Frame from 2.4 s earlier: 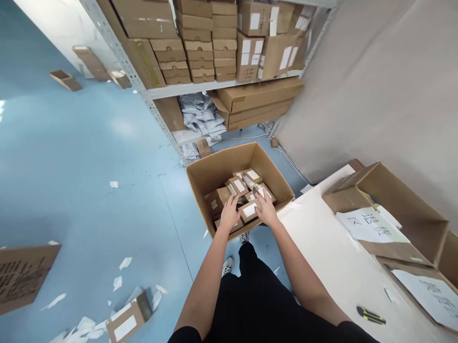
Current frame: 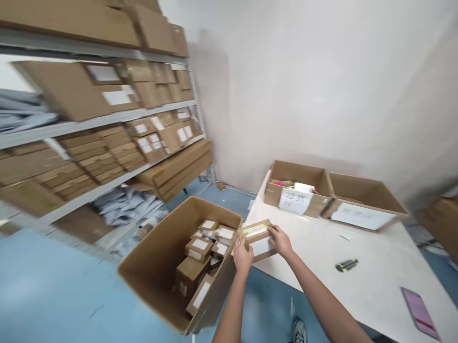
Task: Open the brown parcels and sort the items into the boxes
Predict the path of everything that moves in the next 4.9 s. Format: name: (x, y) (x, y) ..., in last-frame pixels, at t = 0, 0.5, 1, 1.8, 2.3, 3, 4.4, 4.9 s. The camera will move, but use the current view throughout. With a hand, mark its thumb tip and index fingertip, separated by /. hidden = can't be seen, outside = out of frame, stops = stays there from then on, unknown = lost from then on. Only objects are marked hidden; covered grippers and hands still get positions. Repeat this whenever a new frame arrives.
small brown parcel with white label: (258, 240) (316, 234) (311, 234) (308, 234) (311, 235) (307, 238) (311, 239) (300, 232)
black and yellow utility knife: (347, 265) (347, 265) (350, 258) (314, 222) (323, 234) (339, 255) (325, 248) (320, 230)
left hand: (249, 247)/(246, 234) (301, 234)/(298, 224) (309, 244)/(301, 224) (309, 246)/(302, 225) (309, 244)/(304, 226) (315, 247)/(312, 232) (304, 238)/(303, 235) (299, 244)/(302, 236)
right hand: (272, 240)/(266, 228) (326, 260)/(319, 249) (349, 258)/(348, 254) (316, 228)/(315, 220) unknown

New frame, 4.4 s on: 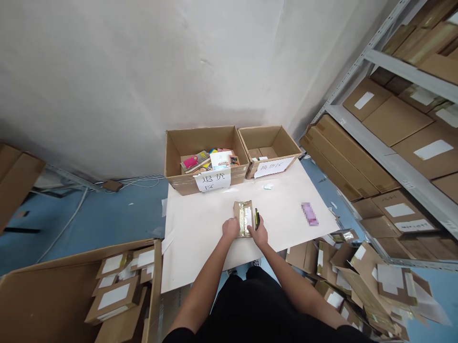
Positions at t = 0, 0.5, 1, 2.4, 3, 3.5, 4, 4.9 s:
small brown parcel with white label: (244, 218) (232, 218) (236, 217) (239, 219) (239, 219) (239, 218) (243, 219) (234, 218)
black and yellow utility knife: (257, 220) (249, 205) (263, 222) (261, 222) (259, 218) (263, 221) (262, 214) (247, 221)
right hand: (251, 226)/(260, 215) (244, 217)/(251, 202) (261, 222)/(262, 217) (261, 230)/(258, 220) (260, 224)/(258, 215) (265, 226)/(263, 218) (255, 214)/(257, 216) (246, 214)/(244, 218)

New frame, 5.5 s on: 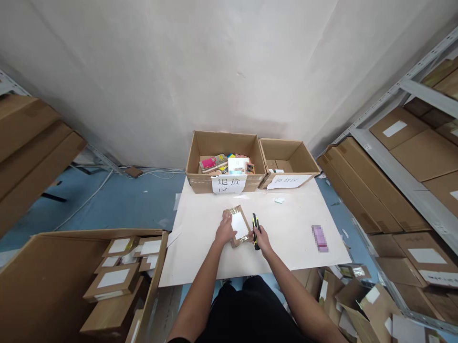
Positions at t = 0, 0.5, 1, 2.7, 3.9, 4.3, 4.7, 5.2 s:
black and yellow utility knife: (255, 231) (236, 214) (239, 222) (257, 223) (265, 235) (261, 233) (256, 230) (264, 229)
left hand: (235, 232)/(232, 214) (235, 237)/(231, 214) (235, 236)/(231, 214) (237, 232)/(237, 220) (235, 226)/(235, 219) (234, 233)/(231, 224) (237, 239)/(234, 228) (237, 232)/(243, 220)
right hand: (252, 225)/(252, 229) (236, 220)/(237, 216) (238, 235)/(240, 227) (255, 232)/(256, 223) (259, 238)/(263, 236) unknown

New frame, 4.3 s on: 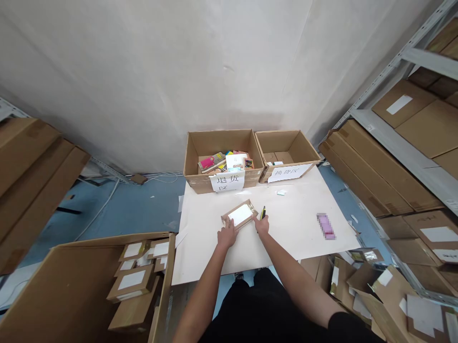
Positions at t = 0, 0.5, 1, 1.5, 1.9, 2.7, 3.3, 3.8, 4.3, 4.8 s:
small brown parcel with white label: (240, 215) (246, 222) (249, 222) (251, 225) (251, 224) (250, 224) (252, 222) (251, 220) (251, 223) (253, 225)
black and yellow utility knife: (265, 227) (260, 225) (268, 222) (273, 214) (269, 228) (274, 235) (278, 241) (268, 215) (284, 232) (295, 227)
left hand: (238, 229)/(235, 220) (241, 234)/(237, 225) (241, 228)/(246, 216) (247, 233)/(247, 224) (248, 233)/(249, 221) (249, 233)/(248, 220) (251, 231)/(248, 220) (245, 226)/(240, 214) (248, 230)/(238, 223) (250, 231)/(244, 224)

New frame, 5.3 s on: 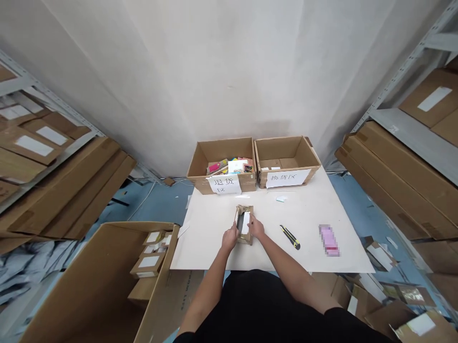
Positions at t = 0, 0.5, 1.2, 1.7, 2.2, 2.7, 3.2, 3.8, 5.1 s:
small brown parcel with white label: (244, 224) (245, 224) (243, 222) (244, 224) (246, 223) (243, 223) (245, 224) (245, 225) (212, 224)
translucent plastic wrap: hidden hidden (243, 225) (243, 225) (243, 225) (243, 225) (244, 227) hidden (250, 215)
left hand: (236, 230)/(235, 222) (241, 232)/(237, 221) (235, 231)/(235, 221) (233, 230)/(226, 219) (240, 228)/(244, 225) (236, 222)/(241, 205) (237, 216)/(242, 204) (237, 216)/(242, 204) (232, 215)/(230, 203)
right hand: (249, 224)/(250, 214) (251, 226)/(251, 215) (241, 234)/(250, 216) (257, 228)/(260, 218) (253, 228)/(252, 225) (250, 228)/(248, 225) (244, 229)/(241, 215) unknown

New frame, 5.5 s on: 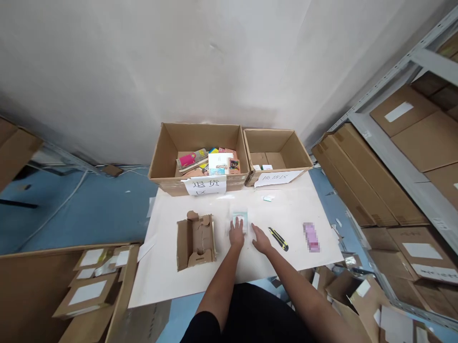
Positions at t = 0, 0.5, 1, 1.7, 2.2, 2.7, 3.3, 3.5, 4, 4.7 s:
small teal and white product box: (240, 221) (243, 219) (249, 225) (252, 225) (263, 204) (271, 190) (270, 190) (273, 183) (247, 172) (221, 164)
translucent plastic wrap: (238, 218) (240, 220) (225, 224) stops
left hand: (245, 233)/(244, 220) (249, 226)/(253, 225) (223, 242)/(222, 245) (250, 228)/(248, 227) (260, 215)/(256, 203) (272, 213)/(259, 193) (280, 212)/(264, 185) (285, 207)/(270, 183) (244, 183)/(234, 165) (224, 198)/(223, 189)
right hand: (254, 241)/(253, 223) (261, 243)/(256, 226) (257, 243)/(255, 227) (253, 237)/(252, 226) (274, 216)/(272, 206) (289, 216)/(284, 195) (296, 211)/(288, 186) (287, 210)/(286, 188) (258, 185)/(259, 162) (248, 194)/(249, 187)

